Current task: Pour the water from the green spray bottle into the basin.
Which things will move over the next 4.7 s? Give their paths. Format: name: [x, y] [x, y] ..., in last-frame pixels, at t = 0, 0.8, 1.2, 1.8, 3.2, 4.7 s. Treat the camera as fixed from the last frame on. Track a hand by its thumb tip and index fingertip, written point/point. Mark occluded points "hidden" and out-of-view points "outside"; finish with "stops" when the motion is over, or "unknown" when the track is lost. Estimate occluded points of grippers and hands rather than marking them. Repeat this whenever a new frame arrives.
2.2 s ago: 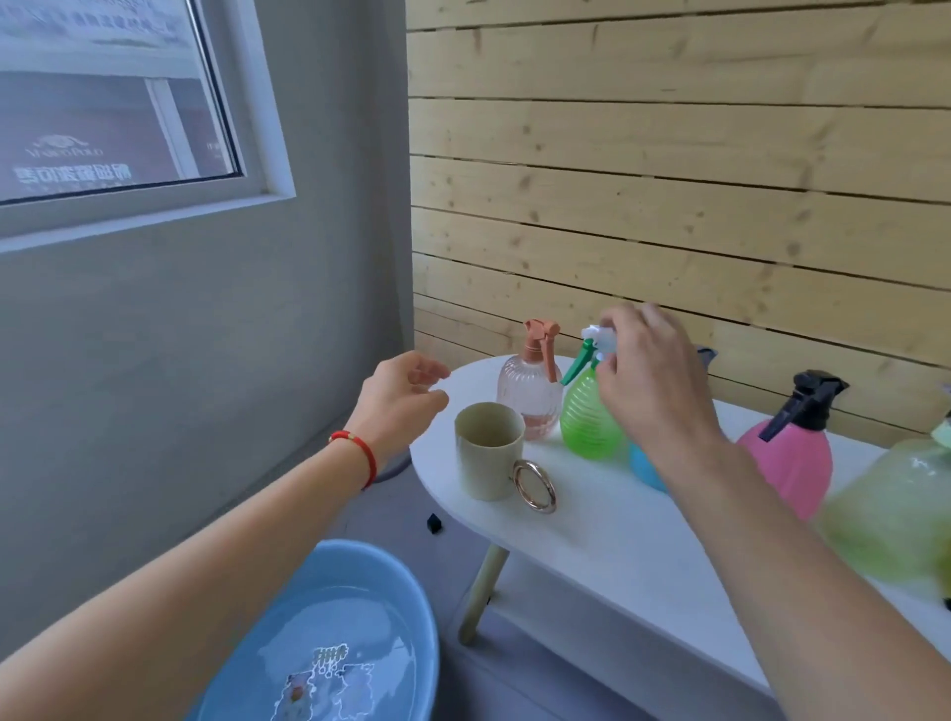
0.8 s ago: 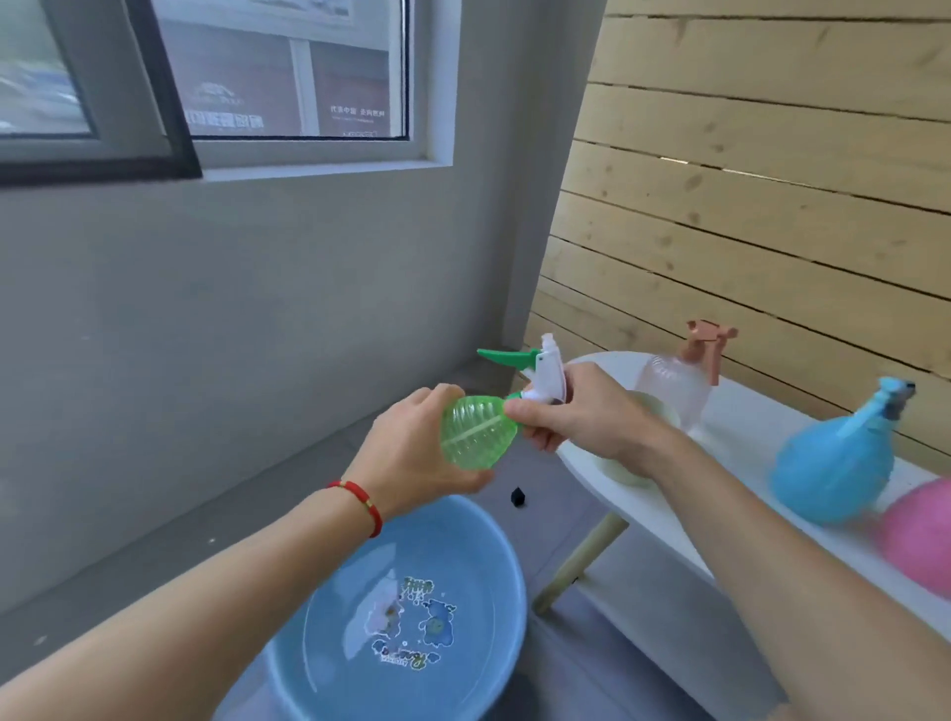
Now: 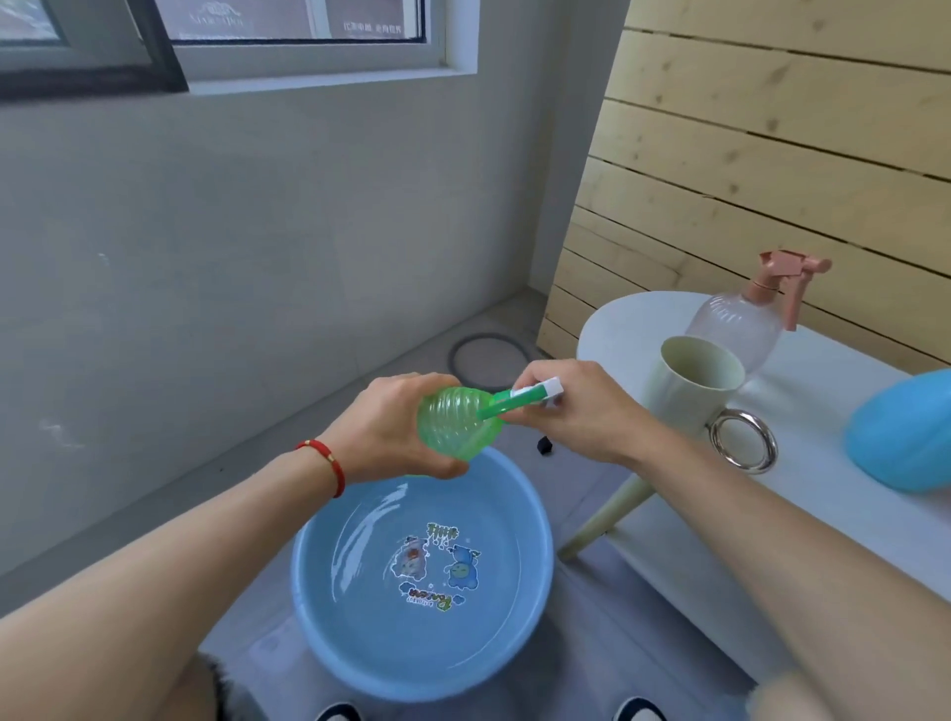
green ribbed spray bottle: [456, 422] [468, 422] [543, 425] [536, 434] [347, 509] [371, 471]
white and green spray head: [532, 394] [627, 398] outside [877, 540] [815, 523] [815, 523]
cream mug with metal ring handle: [689, 387] [689, 387] [689, 387] [689, 387] [447, 516] [452, 419]
left hand: [465, 466]/[465, 395] [479, 469]/[477, 387] [561, 479]/[558, 389] [551, 484]/[555, 405] [358, 531]/[346, 474] [376, 501]/[367, 448]
right hand: [500, 420]/[515, 399] [589, 410]/[588, 389] [933, 470]/[932, 426] outside/[849, 467] [473, 516]/[477, 529] [500, 406]/[507, 442]

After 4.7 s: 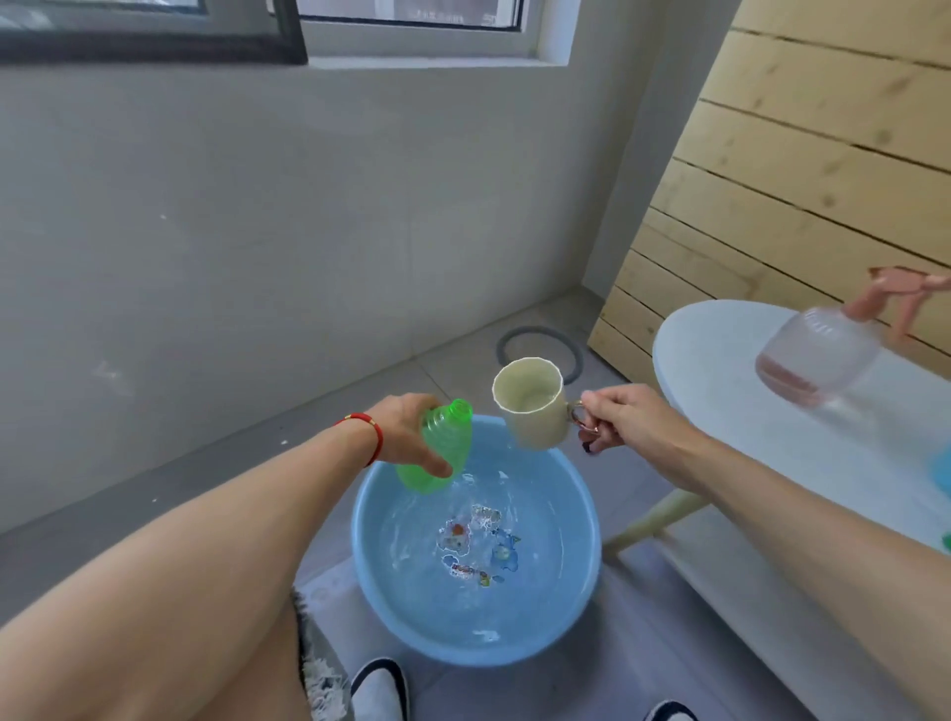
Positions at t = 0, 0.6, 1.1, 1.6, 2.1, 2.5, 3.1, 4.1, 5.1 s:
green ribbed spray bottle: [438, 443] [475, 448] [471, 458] [465, 464] [465, 462] [467, 461] [467, 460] [440, 451] [431, 439]
cream mug with metal ring handle: [532, 401] [555, 400] [554, 400] [551, 391] [548, 387] [549, 382] [540, 366] [525, 506] [471, 504]
left hand: [449, 470]/[439, 420] [487, 474]/[476, 418] [483, 482]/[472, 426] [478, 487]/[467, 429] [476, 485]/[467, 432] [477, 484]/[468, 435] [478, 480]/[471, 438] [456, 470]/[451, 425] [450, 455]/[443, 417]
right hand: [582, 393]/[588, 428] [604, 383]/[619, 425] [602, 385]/[618, 423] [591, 377]/[622, 414] [582, 379]/[605, 407] [581, 377]/[602, 400] [571, 377]/[581, 390] [541, 511]/[542, 510] [507, 507]/[507, 529]

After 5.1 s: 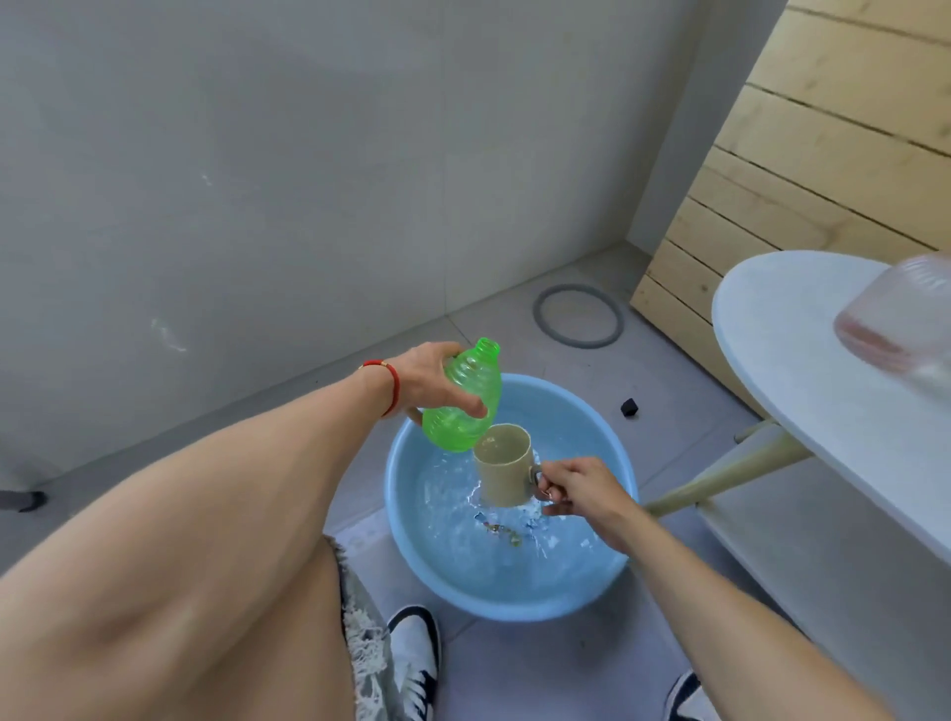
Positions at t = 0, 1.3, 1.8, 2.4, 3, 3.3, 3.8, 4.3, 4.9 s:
green ribbed spray bottle: [465, 397] [494, 421] [493, 423] [496, 424] [498, 424] [499, 422] [499, 419] [474, 413] [471, 411]
cream mug with metal ring handle: [505, 464] [587, 352] [582, 342] [582, 338] [576, 325] [568, 314] [551, 317] [568, 434] [532, 510]
left hand: [484, 414]/[477, 375] [508, 449]/[502, 386] [506, 450]/[501, 389] [508, 447]/[504, 388] [512, 449]/[506, 392] [512, 447]/[505, 390] [516, 444]/[506, 388] [495, 434]/[481, 385] [491, 432]/[475, 395]
right hand: [542, 469]/[542, 491] [637, 343]/[648, 381] [623, 333]/[652, 371] [612, 335]/[639, 364] [609, 335]/[631, 363] [605, 336]/[620, 352] [592, 344]/[611, 348] [584, 425]/[602, 428] [552, 514]/[557, 528]

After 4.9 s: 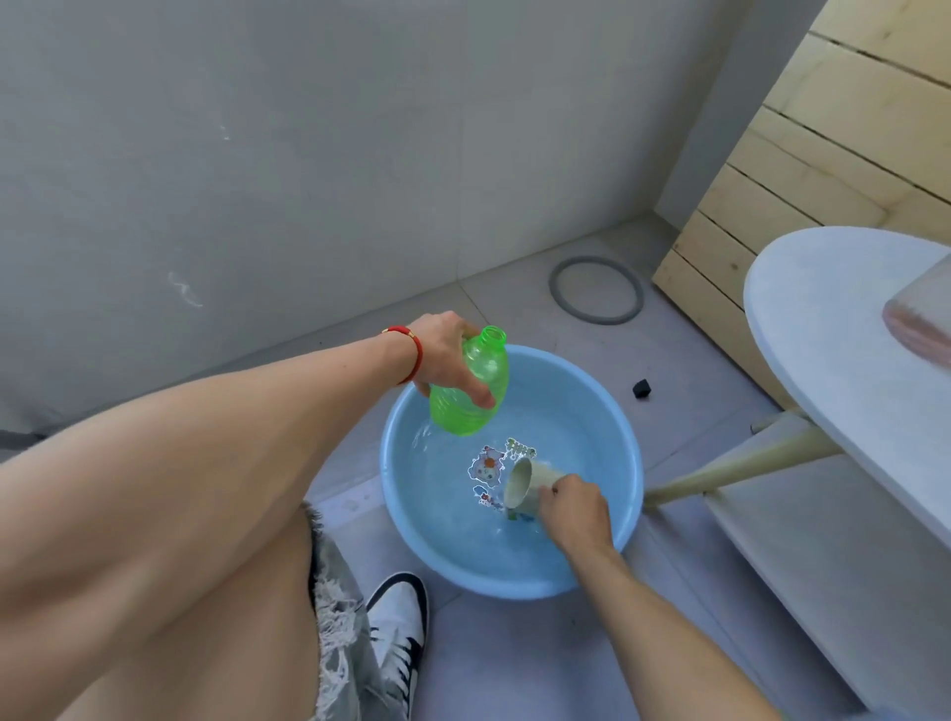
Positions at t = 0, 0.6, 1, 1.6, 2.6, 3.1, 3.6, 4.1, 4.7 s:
green ribbed spray bottle: [471, 382] [474, 378] [484, 385] [488, 383] [470, 389] [449, 398] [475, 372] [497, 371] [555, 377]
cream mug with metal ring handle: [530, 488] [567, 355] [556, 312] [560, 291] [570, 322] [597, 332] [598, 386] [710, 332] outside
left hand: [492, 405]/[477, 366] [497, 399]/[480, 361] [505, 408]/[500, 358] [508, 401]/[499, 350] [491, 410]/[482, 361] [489, 416]/[467, 356] [512, 385]/[488, 350] [531, 384]/[509, 349] [586, 390]/[569, 357]
right hand: [551, 494]/[556, 508] [617, 335]/[629, 370] [601, 298]/[640, 336] [598, 284]/[627, 321] [653, 363]/[645, 380] [622, 386]/[641, 398] [615, 424]/[636, 437] [755, 351]/[723, 389] outside

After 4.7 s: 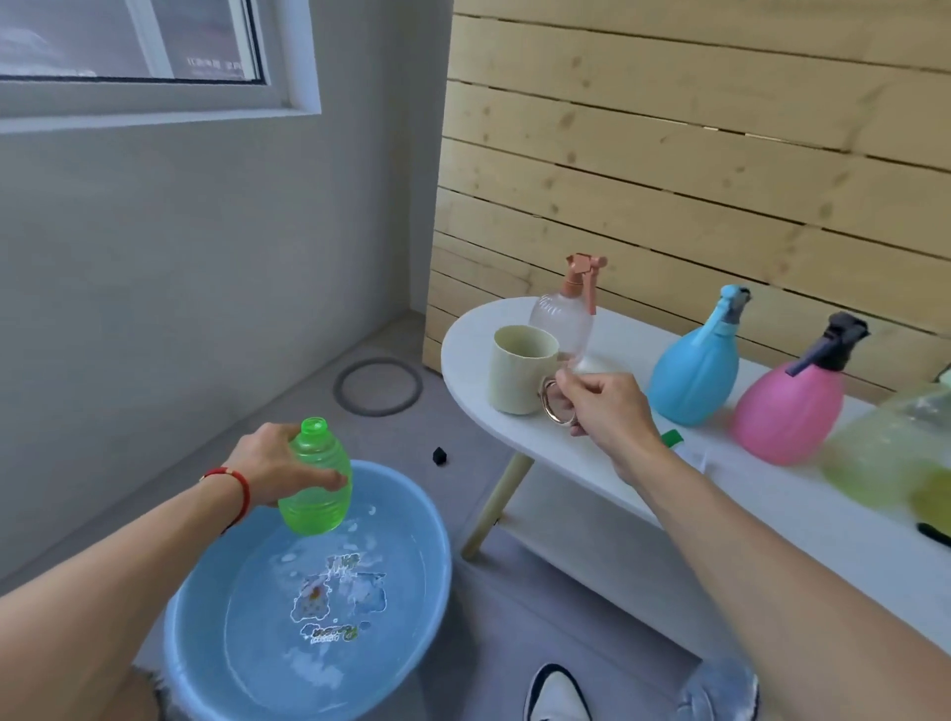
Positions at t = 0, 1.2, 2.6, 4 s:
green ribbed spray bottle: [315, 482] [394, 462] [335, 469] [325, 456]
white and green spray head: [685, 450] [690, 424] [401, 404] [379, 390]
left hand: [344, 481]/[324, 459] [421, 475]/[401, 442] [392, 480]/[381, 427] [382, 462]/[359, 421]
right hand: [559, 371]/[550, 397] [667, 412]/[694, 397] [394, 419]/[374, 404] [355, 408]/[395, 407]

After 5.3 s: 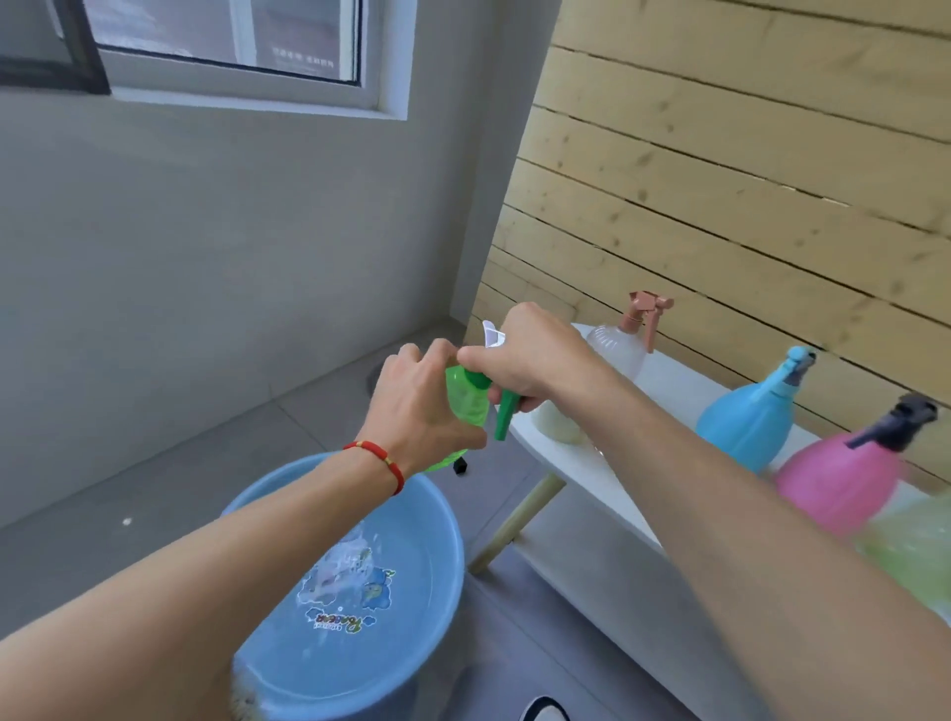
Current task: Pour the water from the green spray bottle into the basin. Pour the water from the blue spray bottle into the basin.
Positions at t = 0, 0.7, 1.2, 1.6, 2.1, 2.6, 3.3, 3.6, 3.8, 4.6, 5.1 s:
green ribbed spray bottle: [464, 404] [719, 376] [679, 389] [671, 400] stops
white and green spray head: [492, 357] [781, 309] [721, 335] [711, 340] stops
blue spray bottle: [746, 425] [746, 425] [746, 425] [746, 425] [746, 425] [711, 463] [436, 431] [386, 444] [370, 445] [360, 439] [366, 447]
grey and blue spray head: [796, 366] [796, 366] [796, 366] [796, 366] [815, 371] [840, 378] [497, 416] [434, 418] [416, 412] [411, 403] [431, 409]
left hand: [481, 436]/[458, 370] [721, 381]/[695, 317] [629, 369]/[635, 339] [640, 382]/[651, 354] [689, 403]/[699, 366] [813, 491]/[736, 379] [420, 466]/[431, 401] [377, 481]/[388, 410] [363, 481]/[370, 412] [356, 476]/[352, 413] [364, 483]/[368, 417]
right hand: [471, 359]/[490, 377] [807, 271]/[794, 287] [744, 304]/[729, 314] [739, 309]/[730, 320] [814, 366]/[808, 368] [867, 366]/[833, 360] [463, 404]/[483, 419] [413, 433]/[420, 414] [382, 414]/[391, 391] [406, 402]/[393, 377] [433, 420]/[417, 403]

